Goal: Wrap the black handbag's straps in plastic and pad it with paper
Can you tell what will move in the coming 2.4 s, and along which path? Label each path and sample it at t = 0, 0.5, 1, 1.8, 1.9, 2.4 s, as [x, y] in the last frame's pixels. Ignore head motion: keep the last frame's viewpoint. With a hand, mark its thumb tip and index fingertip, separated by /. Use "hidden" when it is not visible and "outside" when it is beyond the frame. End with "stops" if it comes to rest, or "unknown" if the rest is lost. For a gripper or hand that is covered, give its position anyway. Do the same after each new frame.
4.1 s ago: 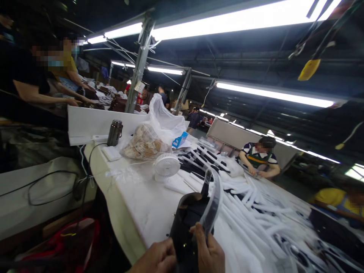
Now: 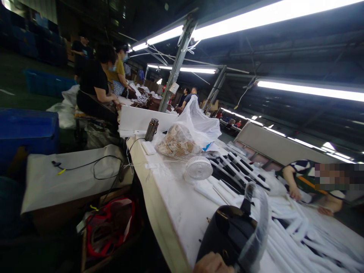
black handbag: hidden [230, 243] [231, 245] [233, 245] [233, 244] [238, 242]

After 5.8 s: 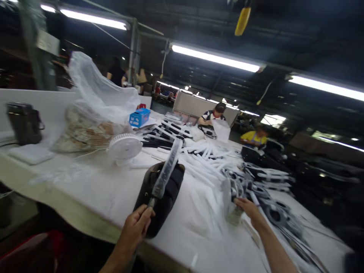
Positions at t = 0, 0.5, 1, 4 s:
right hand: [236, 198]/[237, 201] [239, 193]/[239, 196] [234, 192]/[235, 190] [246, 209]/[244, 211]

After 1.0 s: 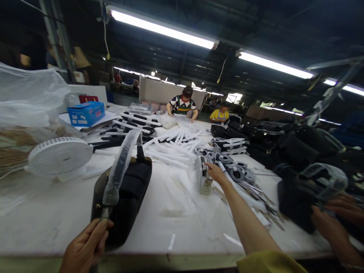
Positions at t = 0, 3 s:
right hand: [204, 167]/[204, 165] [213, 179]/[212, 181]

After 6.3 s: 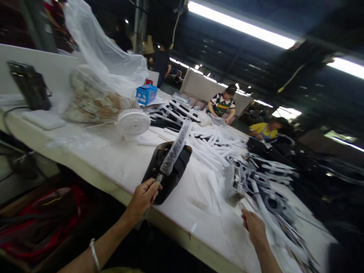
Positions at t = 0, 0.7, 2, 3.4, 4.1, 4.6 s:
black handbag: [167, 168] [159, 166] [159, 168] [154, 169] [160, 168] [156, 169]
clear plastic strap sleeve: [150, 199] [152, 192] [138, 245] [138, 240] [155, 200] [152, 196]
piece of clear tape: [241, 208] [156, 181] [157, 187] [157, 189] [163, 190] [159, 185]
left hand: [161, 180]/[160, 189] [157, 183]/[155, 196] [154, 188]/[159, 197] [158, 189]/[162, 199] [162, 193]/[164, 205] [157, 190]/[157, 201]
right hand: [239, 200]/[242, 210] [154, 182]/[159, 192] [154, 185]/[161, 191] [162, 193]/[154, 188] [169, 189]/[162, 195] [159, 185]/[164, 192]

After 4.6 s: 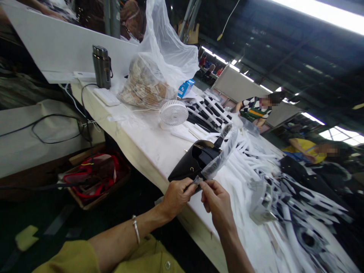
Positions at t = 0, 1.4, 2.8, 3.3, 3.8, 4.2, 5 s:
black handbag: [196, 165] [197, 164] hidden [176, 160] [181, 163] [186, 166] [184, 163]
clear plastic strap sleeve: [191, 188] [179, 207] hidden [158, 182] [162, 186] [167, 189] [167, 186]
right hand: [202, 181]/[201, 189] [197, 172]/[197, 181] [273, 218]/[272, 213] [274, 219]/[270, 211] [274, 221]/[270, 213] [274, 222]/[271, 222] [278, 226]/[274, 226]

